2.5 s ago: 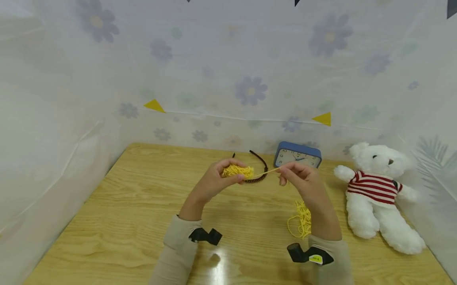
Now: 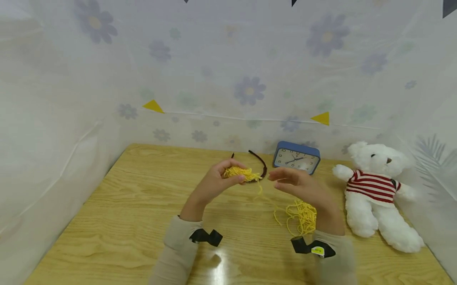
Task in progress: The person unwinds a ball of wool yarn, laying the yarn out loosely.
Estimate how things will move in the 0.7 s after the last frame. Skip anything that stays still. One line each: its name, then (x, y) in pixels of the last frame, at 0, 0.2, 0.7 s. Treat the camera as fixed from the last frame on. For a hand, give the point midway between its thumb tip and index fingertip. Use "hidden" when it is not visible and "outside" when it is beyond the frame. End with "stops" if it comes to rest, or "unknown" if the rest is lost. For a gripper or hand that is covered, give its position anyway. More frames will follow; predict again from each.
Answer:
right hand: (274, 180) (264, 180) (287, 170)

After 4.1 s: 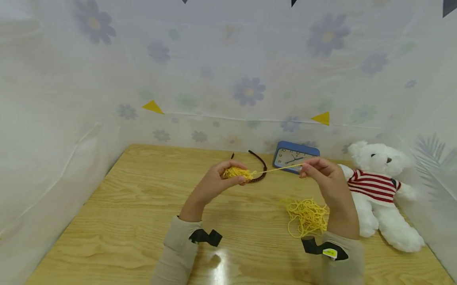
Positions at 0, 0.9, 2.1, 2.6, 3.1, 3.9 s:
yellow wool yarn ball: (239, 173) (229, 168) (230, 169) (237, 173) stops
left hand: (248, 174) (239, 168) (240, 169) (246, 173) stops
right hand: (305, 167) (368, 160) (314, 171) (268, 176) (258, 182) (315, 164)

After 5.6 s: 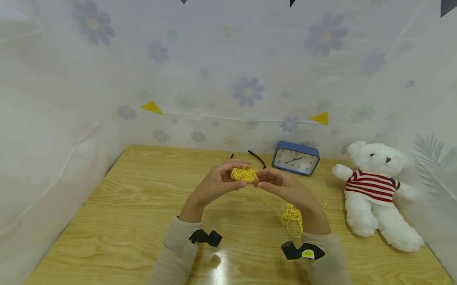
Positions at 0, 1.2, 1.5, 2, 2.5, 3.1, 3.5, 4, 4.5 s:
yellow wool yarn ball: (243, 175) (239, 172) (237, 169) (230, 165) (229, 165) (239, 169) (244, 172) (242, 170) (240, 169)
left hand: (250, 176) (244, 171) (241, 169) (234, 165) (233, 164) (242, 169) (247, 172) (245, 171) (243, 169)
right hand: (261, 181) (336, 160) (351, 158) (378, 160) (354, 162) (295, 179) (270, 178) (268, 181) (315, 165)

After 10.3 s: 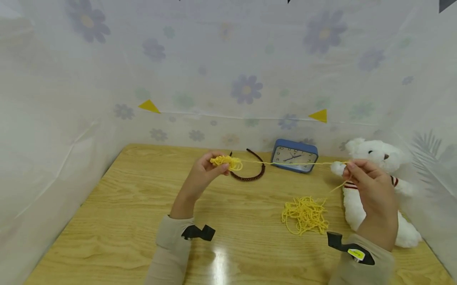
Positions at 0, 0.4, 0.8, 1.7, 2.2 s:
yellow wool yarn ball: (226, 162) (230, 165) (238, 171) stops
left hand: (230, 162) (234, 165) (244, 171) (248, 171) (245, 174)
right hand: (352, 166) (314, 172) (284, 174) (265, 179) (297, 165)

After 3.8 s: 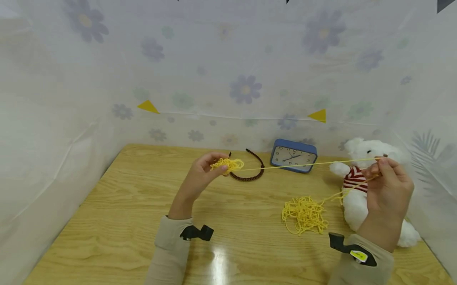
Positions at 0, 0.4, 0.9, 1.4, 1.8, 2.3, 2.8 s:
yellow wool yarn ball: (228, 165) (227, 164) (236, 166) (242, 169) (240, 167) (236, 167) (232, 167)
left hand: (230, 162) (229, 162) (240, 166) (245, 171) (243, 168) (241, 164) (237, 164)
right hand: (383, 160) (356, 164) (301, 182) (259, 180) (243, 184) (268, 170) (312, 157)

